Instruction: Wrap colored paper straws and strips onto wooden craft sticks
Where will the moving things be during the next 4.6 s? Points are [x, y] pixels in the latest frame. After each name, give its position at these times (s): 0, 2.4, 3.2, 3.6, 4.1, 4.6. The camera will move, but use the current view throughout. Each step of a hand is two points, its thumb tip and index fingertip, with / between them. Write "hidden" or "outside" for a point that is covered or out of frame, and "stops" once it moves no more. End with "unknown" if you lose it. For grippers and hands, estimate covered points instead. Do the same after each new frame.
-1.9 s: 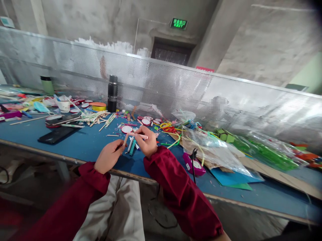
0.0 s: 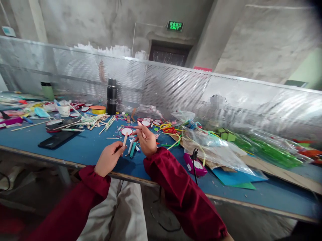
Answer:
right hand: [137, 130]/[134, 128] [133, 132]/[140, 130] [133, 133]/[137, 131] [142, 129]/[140, 130] [139, 133]/[139, 136] [139, 133]/[140, 136]

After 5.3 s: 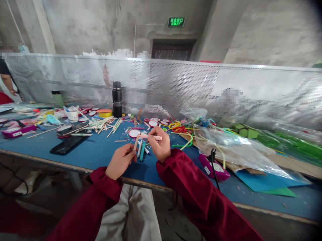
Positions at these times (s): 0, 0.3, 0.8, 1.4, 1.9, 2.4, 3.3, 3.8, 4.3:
pink paper strip: [151, 137] [151, 137] [151, 137] [151, 137] [151, 137] [151, 136] [151, 137] [151, 140] [136, 152]
left hand: [138, 151]/[138, 152] [138, 151]/[138, 152] [138, 151]/[138, 152] [137, 151]/[138, 152] [137, 151]/[138, 152] [137, 151]/[138, 152] [137, 151]/[138, 152] [138, 151]/[138, 153] [133, 157]/[136, 155]
right hand: [149, 135]/[150, 138] [149, 135]/[150, 138] [150, 135]/[150, 139] [150, 135]/[150, 139] [149, 135]/[150, 139] [150, 134]/[150, 138] [149, 135]/[151, 139] [147, 138]/[147, 140] [128, 156]/[129, 154]

